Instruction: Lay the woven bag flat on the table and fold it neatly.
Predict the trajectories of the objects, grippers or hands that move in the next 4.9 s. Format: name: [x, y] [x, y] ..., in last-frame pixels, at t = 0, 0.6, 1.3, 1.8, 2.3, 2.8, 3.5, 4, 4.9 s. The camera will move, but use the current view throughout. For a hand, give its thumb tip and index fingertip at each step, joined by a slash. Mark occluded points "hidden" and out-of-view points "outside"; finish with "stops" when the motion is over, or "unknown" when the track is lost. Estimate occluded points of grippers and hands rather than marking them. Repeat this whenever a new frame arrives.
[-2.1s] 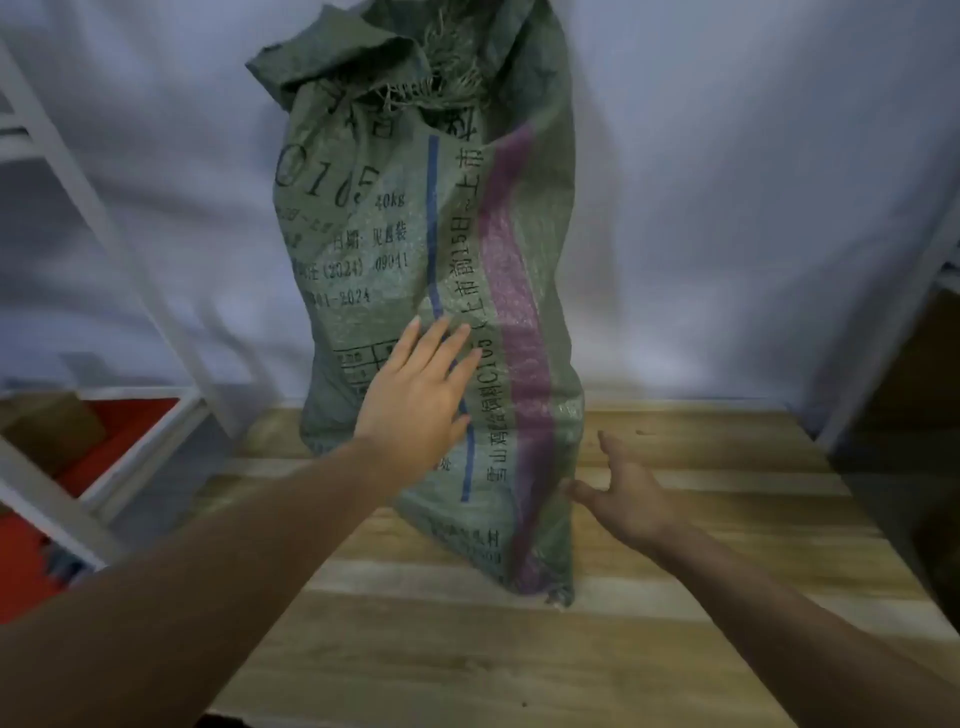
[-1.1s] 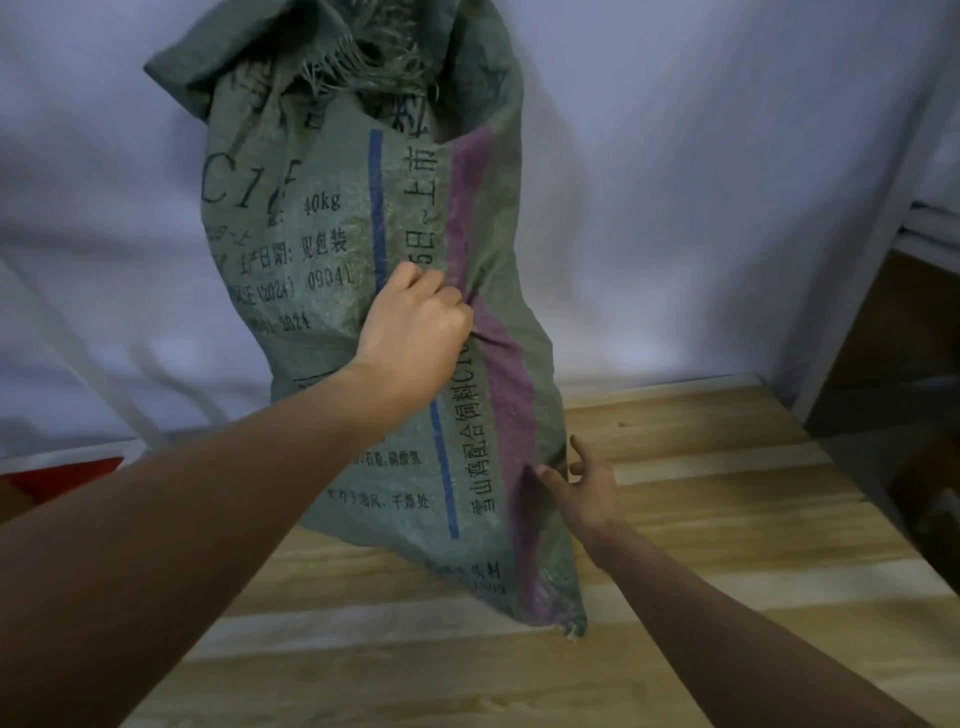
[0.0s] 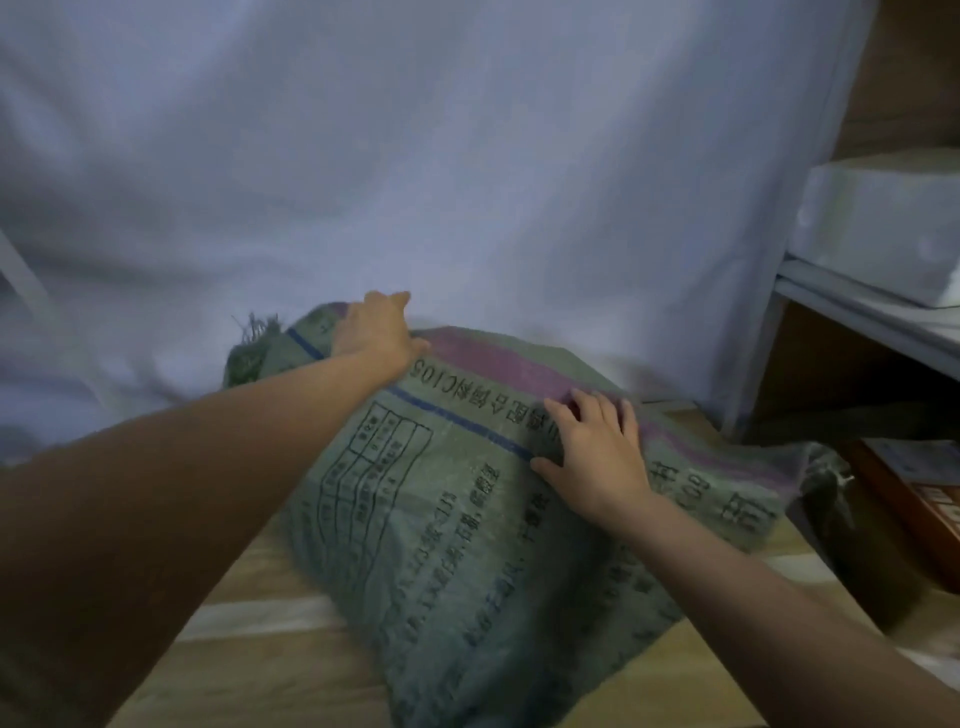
green woven bag: [495, 495] [464, 519] [463, 559] [412, 555] [446, 536] [478, 504] [408, 379] [391, 315] [420, 299]
left hand: [425, 341]/[408, 303] [571, 524]/[533, 419] [601, 513]/[557, 391] [517, 404]/[476, 344] [507, 381]/[499, 388] [475, 310]/[474, 319] [373, 171]/[363, 166] [315, 146]/[281, 106] [353, 151]/[349, 159]
right hand: [530, 451]/[545, 391] [597, 473]/[622, 419] [639, 440]/[627, 428] [520, 477]/[504, 434] [577, 576]/[582, 549] [607, 445]/[594, 458] [536, 208]/[527, 211] [433, 126]/[420, 135] [516, 153]/[512, 154]

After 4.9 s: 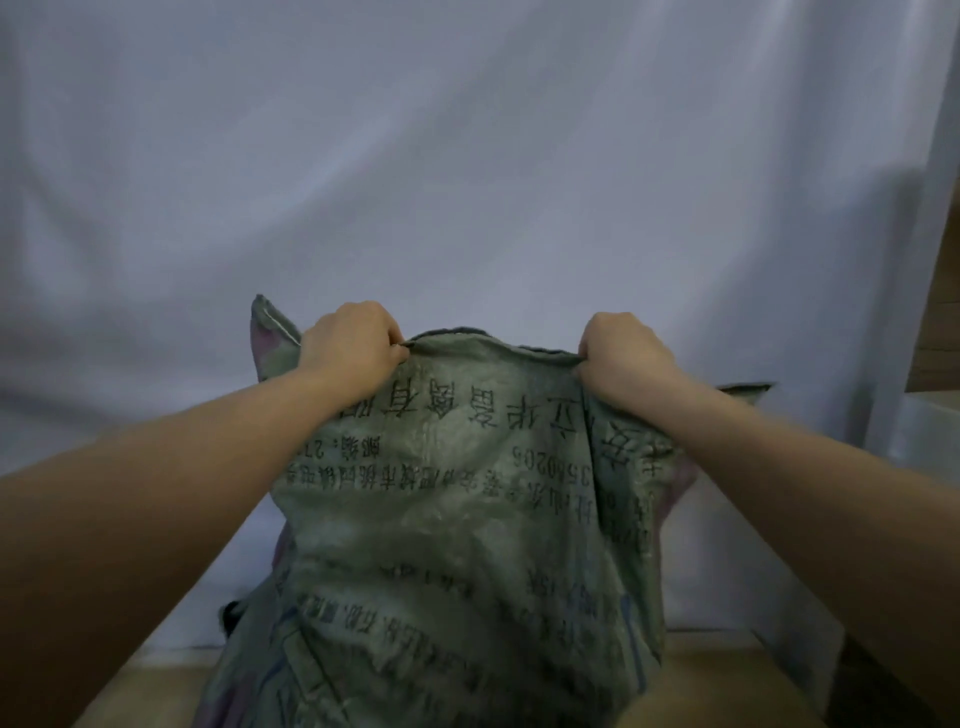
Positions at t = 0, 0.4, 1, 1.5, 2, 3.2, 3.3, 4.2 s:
green woven bag: [465, 533] [459, 495] [476, 535] [455, 498] [461, 530] [455, 499] [457, 492] [431, 518]
left hand: [408, 342]/[399, 347] [371, 283]/[383, 298] [359, 410]/[327, 361] [340, 253]/[332, 278] [425, 352]/[404, 271] [422, 305]/[411, 323] [423, 295]/[409, 314] [249, 439]/[205, 390]
right hand: [597, 364]/[591, 363] [579, 306]/[572, 314] [533, 346]/[529, 350] [572, 293]/[564, 301] [527, 329]/[519, 332] [563, 318]/[558, 336] [560, 312]/[558, 333] [481, 323]/[491, 339]

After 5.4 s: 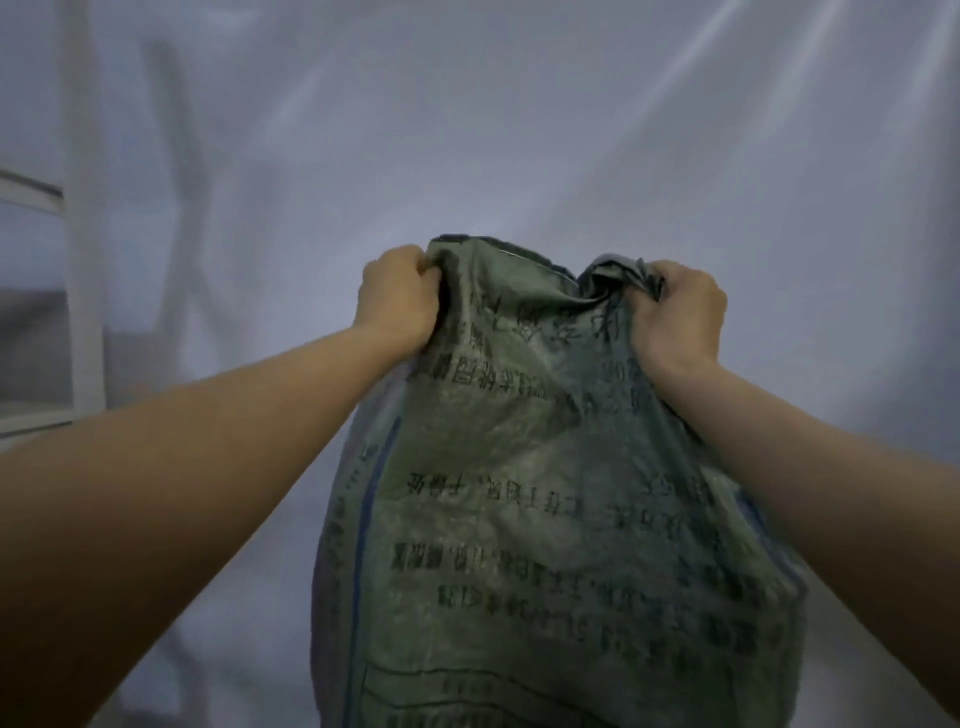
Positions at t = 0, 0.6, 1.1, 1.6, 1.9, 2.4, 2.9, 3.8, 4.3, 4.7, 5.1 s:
green woven bag: [547, 510] [558, 595] [553, 705] outside outside [565, 723] [564, 713] outside [560, 692] [570, 658] [578, 691]
left hand: [432, 273]/[436, 295] [432, 404]/[428, 426] [505, 587]/[509, 506] [497, 703]/[516, 543] [500, 677]/[509, 534] [495, 587]/[490, 546] [511, 590]/[555, 445] [502, 508]/[475, 513] [483, 477]/[468, 484] [495, 452]/[491, 447] [498, 478]/[487, 472]
right hand: [641, 288]/[632, 298] [618, 401]/[621, 419] [562, 521]/[580, 468] [600, 694]/[555, 523] [580, 617]/[552, 515] [593, 565]/[582, 551] [596, 574]/[601, 557] [594, 595]/[600, 523] [602, 518]/[616, 509] [656, 474]/[638, 466] [646, 502]/[623, 489]

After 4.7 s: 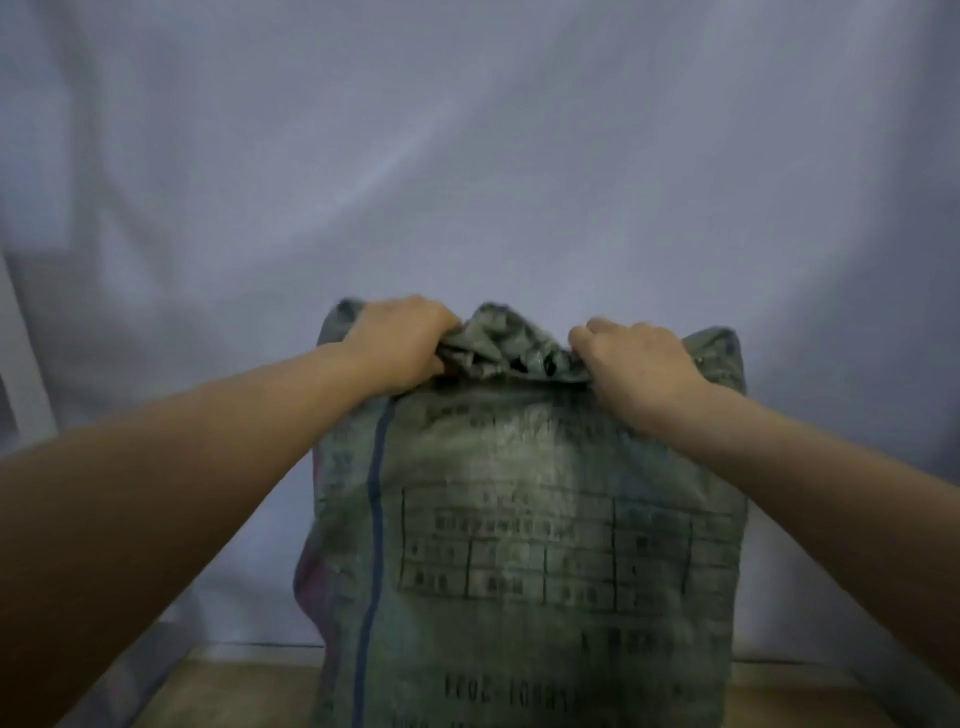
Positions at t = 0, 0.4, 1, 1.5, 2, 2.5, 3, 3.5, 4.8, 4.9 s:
green woven bag: [525, 525] [532, 551] [556, 566] [591, 588] [593, 593] [530, 484] [497, 492] [515, 522] [494, 504] [498, 503]
left hand: [449, 346]/[445, 341] [453, 371]/[440, 364] [425, 439]/[416, 398] [482, 411]/[413, 381] [459, 418]/[419, 416] [359, 252]/[355, 249] [329, 276]/[328, 272] [343, 341]/[342, 341] [312, 326]/[318, 328] [328, 304]/[329, 309]
right hand: [608, 357]/[591, 350] [599, 385]/[577, 374] [599, 410]/[607, 375] [649, 451]/[734, 445] [688, 463]/[731, 456] [637, 270]/[640, 275] [586, 275]/[594, 284] [586, 331]/[592, 335] [534, 314]/[537, 316] [540, 312]/[538, 316]

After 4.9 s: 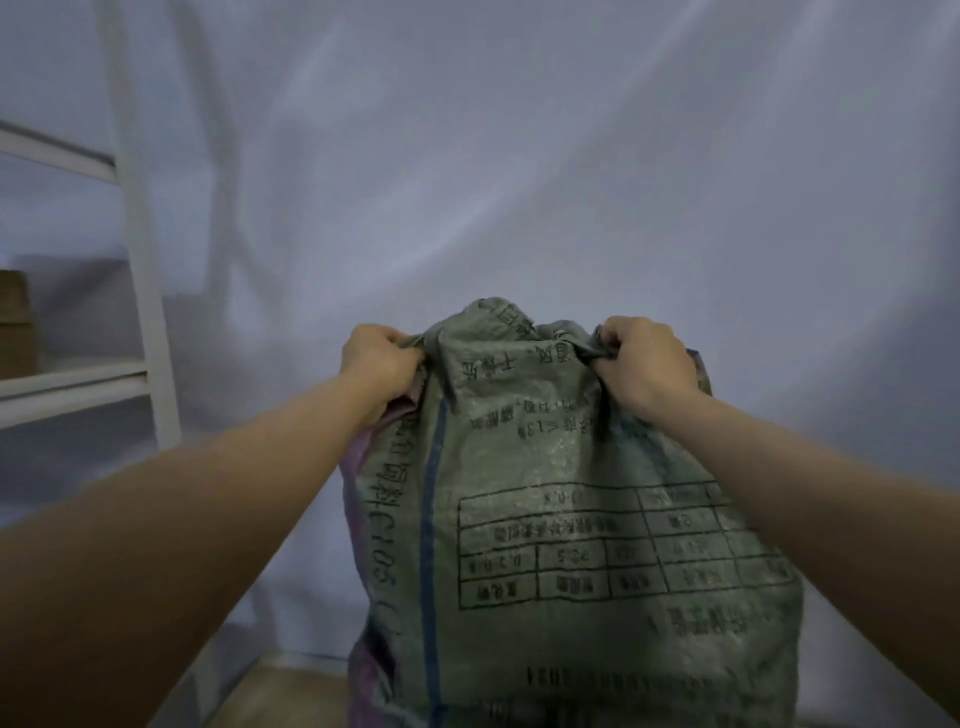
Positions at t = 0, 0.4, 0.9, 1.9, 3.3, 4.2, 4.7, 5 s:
green woven bag: [567, 525] [575, 565] [583, 618] [587, 629] [455, 500] [470, 469] [458, 432] [461, 456]
left hand: [424, 346]/[424, 350] [502, 377]/[470, 379] [513, 426]/[443, 386] [442, 434]/[423, 431] [306, 357]/[301, 357] [337, 338]/[330, 336] [326, 286]/[319, 289] [332, 320]/[324, 323]
right hand: [605, 357]/[605, 360] [618, 380]/[625, 387] [662, 587]/[634, 470] [666, 527]/[665, 532] [492, 341]/[499, 341] [520, 345]/[529, 346] [515, 292]/[516, 306] [519, 312]/[520, 325]

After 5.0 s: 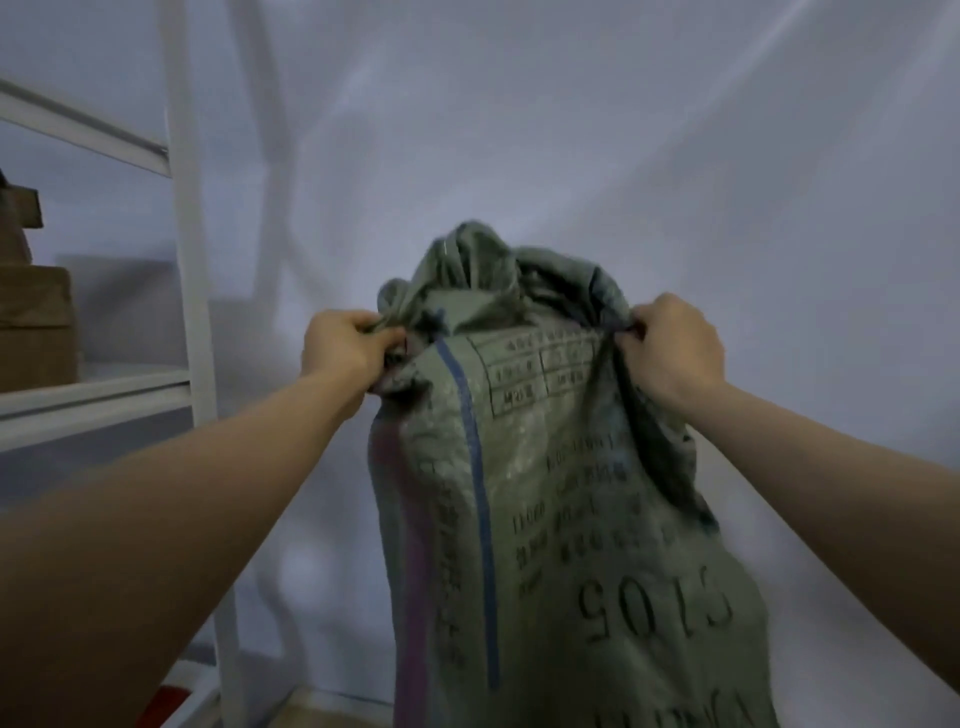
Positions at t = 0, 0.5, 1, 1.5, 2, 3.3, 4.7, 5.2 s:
green woven bag: [555, 495] [556, 498] [561, 523] [561, 450] [577, 512] [568, 479] [491, 569] [450, 512]
left hand: [403, 331]/[397, 333] [422, 330]/[416, 322] [431, 376]/[424, 370] [435, 272]/[439, 283] [534, 299]/[476, 351] [464, 320]/[465, 329] [362, 401]/[361, 400] [340, 360]/[334, 362]
right hand: [624, 326]/[626, 341] [636, 329]/[629, 338] [638, 364]/[639, 375] [669, 264]/[672, 288] [667, 356]/[667, 367] [624, 310]/[617, 312] [466, 468]/[491, 453] [456, 366]/[458, 365]

